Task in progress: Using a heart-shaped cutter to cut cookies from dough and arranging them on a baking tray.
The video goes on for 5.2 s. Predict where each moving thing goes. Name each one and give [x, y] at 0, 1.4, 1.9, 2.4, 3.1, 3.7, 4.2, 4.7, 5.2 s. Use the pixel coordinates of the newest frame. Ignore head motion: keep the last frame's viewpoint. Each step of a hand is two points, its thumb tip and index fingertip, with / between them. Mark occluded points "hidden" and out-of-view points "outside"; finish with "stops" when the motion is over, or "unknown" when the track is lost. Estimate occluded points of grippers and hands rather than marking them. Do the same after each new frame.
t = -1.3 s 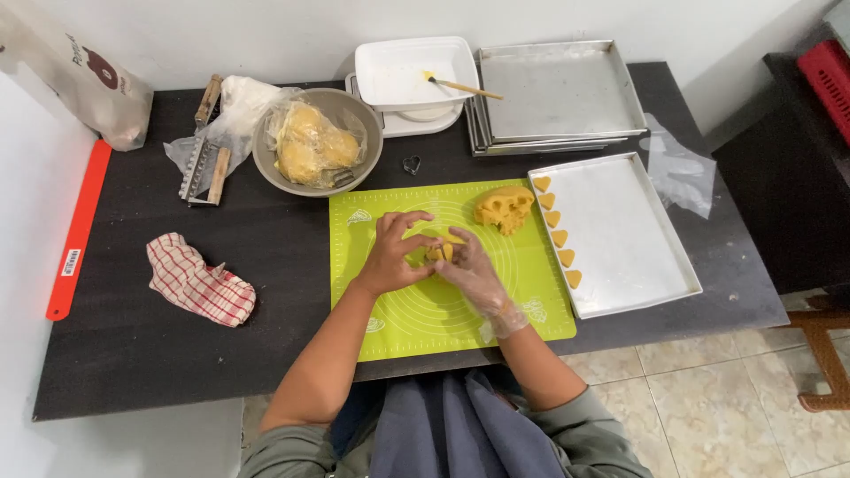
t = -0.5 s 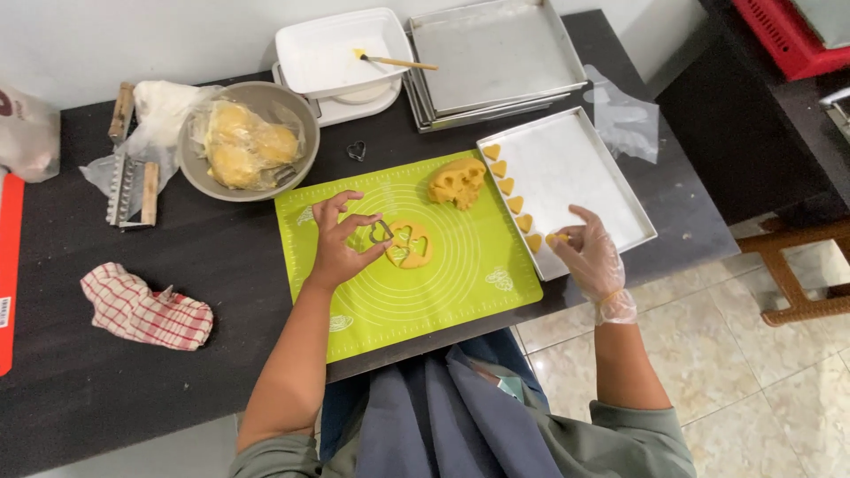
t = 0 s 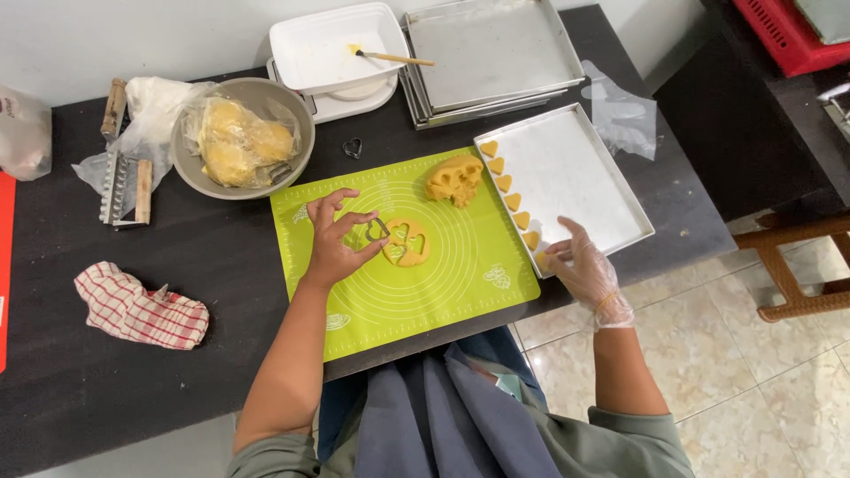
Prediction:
metal heart-shaped cookie cutter: [376, 230] [377, 231] [377, 231] [377, 231] [378, 231] [367, 217] [342, 208] stops
small flattened piece of yellow dough: [405, 243] [405, 243] [405, 243] [405, 243] [405, 243] [405, 243] [416, 242] [424, 241] [437, 253]
left hand: [387, 238]/[378, 216] [388, 240]/[379, 219] [388, 240]/[380, 218] [388, 240]/[380, 219] [388, 240]/[380, 219] [378, 225]/[366, 205] [351, 213]/[344, 199] stops
right hand: [549, 264]/[559, 221] [555, 256]/[571, 216] [548, 264]/[564, 222] [532, 276]/[563, 222] [540, 275]/[567, 219] [528, 247]/[544, 206] [369, 276]/[361, 230] [420, 266]/[413, 260] [432, 203]/[426, 172]

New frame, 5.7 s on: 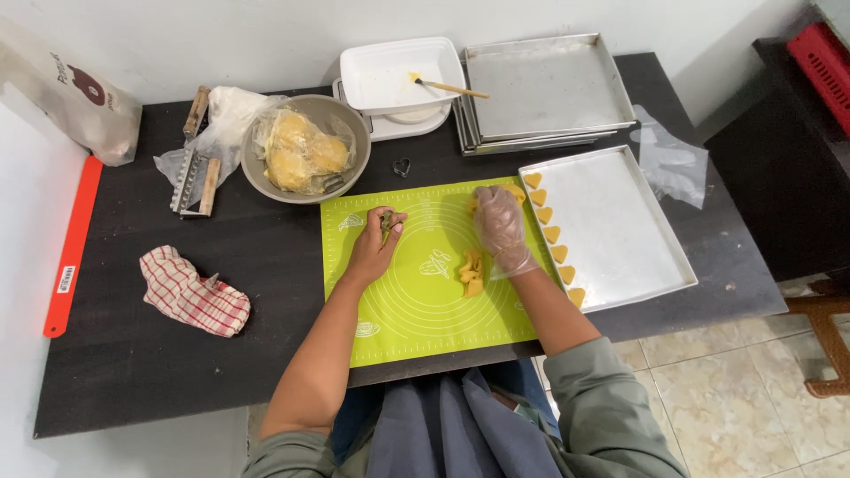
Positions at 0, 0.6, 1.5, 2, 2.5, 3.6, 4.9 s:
metal heart-shaped cookie cutter: [388, 220] [388, 219] [387, 218] [381, 215] [375, 211] [368, 209] [364, 207]
small flattened piece of yellow dough: [471, 274] [471, 274] [447, 263] [433, 257] [415, 264] [440, 257] [455, 262]
left hand: [398, 225]/[393, 214] [398, 224]/[393, 213] [398, 224]/[393, 212] [391, 219]/[387, 209] [383, 216]/[382, 205] [373, 211]/[372, 202] [369, 209]/[367, 201]
right hand: [482, 204]/[477, 194] [485, 233]/[476, 221] [444, 242]/[458, 244] [419, 299]/[415, 266] [399, 271]/[391, 243] [424, 297]/[421, 269] [450, 272]/[453, 242]

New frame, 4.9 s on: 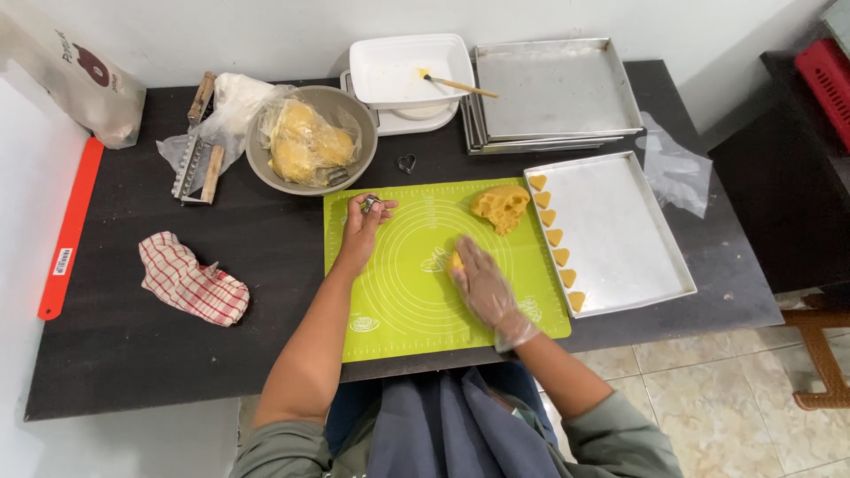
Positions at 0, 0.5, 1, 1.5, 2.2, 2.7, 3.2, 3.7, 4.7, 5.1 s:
metal heart-shaped cookie cutter: [369, 203] [368, 201] [366, 202] [365, 203] [362, 202] [363, 201] [362, 200] [363, 200] [355, 198] [354, 194]
small flattened piece of yellow dough: [458, 262] [453, 257] [447, 253] [441, 249] hidden hidden hidden [444, 267] hidden hidden
left hand: [374, 205]/[373, 197] [371, 202]/[371, 194] [371, 203]/[370, 195] [370, 204]/[368, 195] [366, 201]/[366, 194] [366, 201]/[366, 194] [363, 199]/[365, 194] [364, 199]/[365, 194] [355, 198]/[360, 194] [352, 195]/[357, 193]
right hand: [453, 271]/[457, 241] [395, 218]/[408, 192] [428, 295]/[420, 267] [435, 254]/[430, 225] [391, 257]/[388, 235] [437, 238]/[432, 218] [385, 259]/[386, 226] [440, 277]/[438, 257] [386, 236]/[389, 211] [380, 247]/[382, 212]

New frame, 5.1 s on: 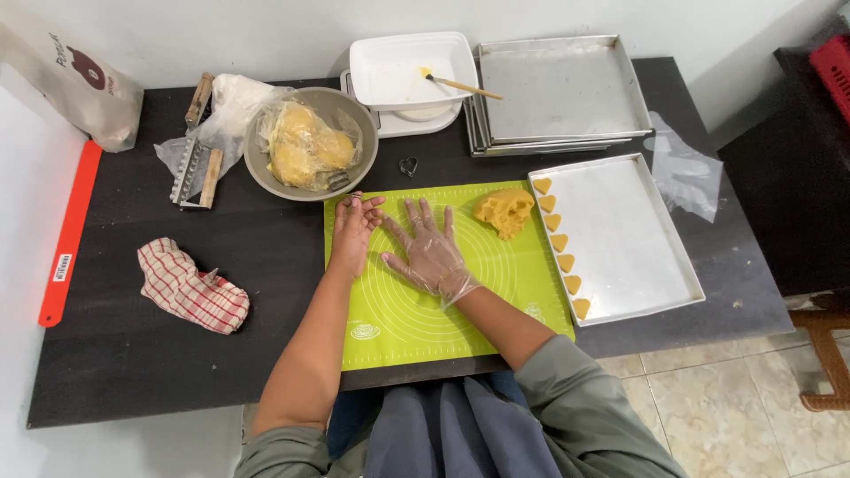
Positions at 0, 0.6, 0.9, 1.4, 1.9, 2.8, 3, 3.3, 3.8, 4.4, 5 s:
small flattened piece of yellow dough: hidden hidden [437, 261] hidden hidden [436, 263] [437, 267] [446, 242] [443, 260] hidden hidden
right hand: [381, 255]/[384, 218] [370, 241]/[376, 204] [388, 205]/[388, 182] [388, 258]/[388, 221] [386, 274]/[387, 227] [430, 260]/[432, 240] [434, 264]/[435, 249] [446, 235]/[445, 222] [444, 289]/[440, 273] [396, 246]/[413, 205] [383, 251]/[394, 204]

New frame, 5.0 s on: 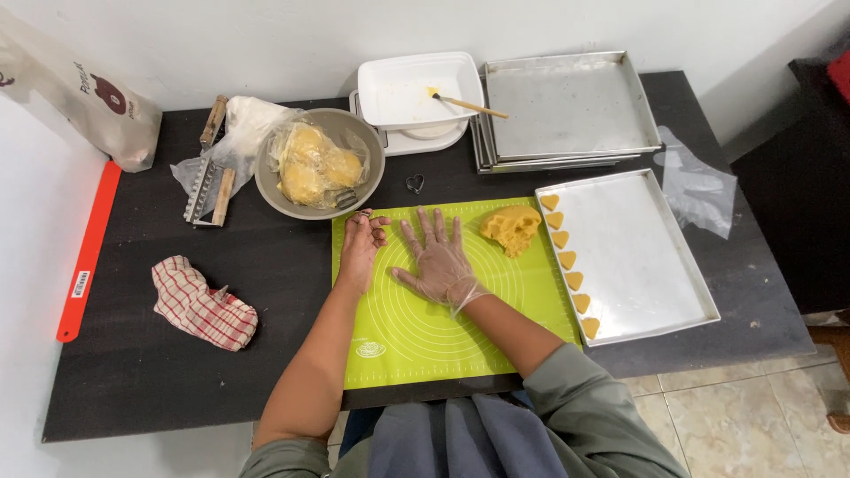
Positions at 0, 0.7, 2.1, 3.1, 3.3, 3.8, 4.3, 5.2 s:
metal heart-shaped cookie cutter: [363, 215] [361, 215] [363, 216] [368, 219] [377, 224] [441, 265] stops
small flattened piece of yellow dough: hidden hidden [433, 269] [445, 283] stops
left hand: [362, 218]/[368, 215] [359, 217]/[365, 216] [361, 218]/[366, 216] [369, 221]/[373, 218] [382, 227]/[381, 219] [448, 276]/[448, 254] [443, 269]/[450, 251] [441, 267]/[446, 243]
right hand: [389, 270]/[400, 223] [397, 267]/[407, 222] [427, 258]/[436, 267] [393, 278]/[403, 235] [402, 264]/[402, 227] [516, 218]/[468, 205] [512, 218]/[464, 211] [495, 226]/[463, 215]

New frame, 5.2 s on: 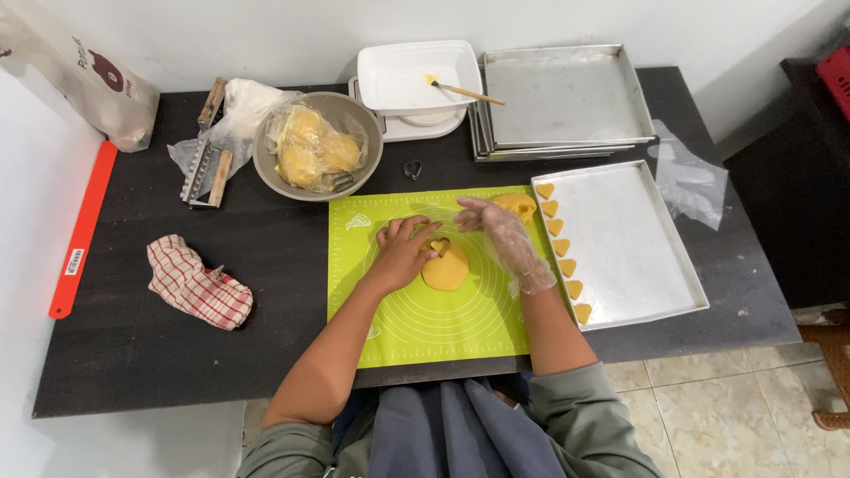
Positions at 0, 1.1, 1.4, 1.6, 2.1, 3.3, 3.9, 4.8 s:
left hand: [436, 250]/[441, 227] [428, 241]/[429, 239] [429, 243]/[429, 241] [429, 244]/[426, 243] [428, 247]/[425, 246] [437, 262]/[435, 242] [437, 263]/[437, 246] [430, 258]/[428, 244]
right hand: [490, 207]/[459, 198] [445, 253]/[446, 234] [447, 255]/[448, 240] [446, 256]/[448, 241] [444, 258]/[447, 244] [453, 245]/[451, 239] [455, 246]/[451, 240] [439, 263]/[436, 242]

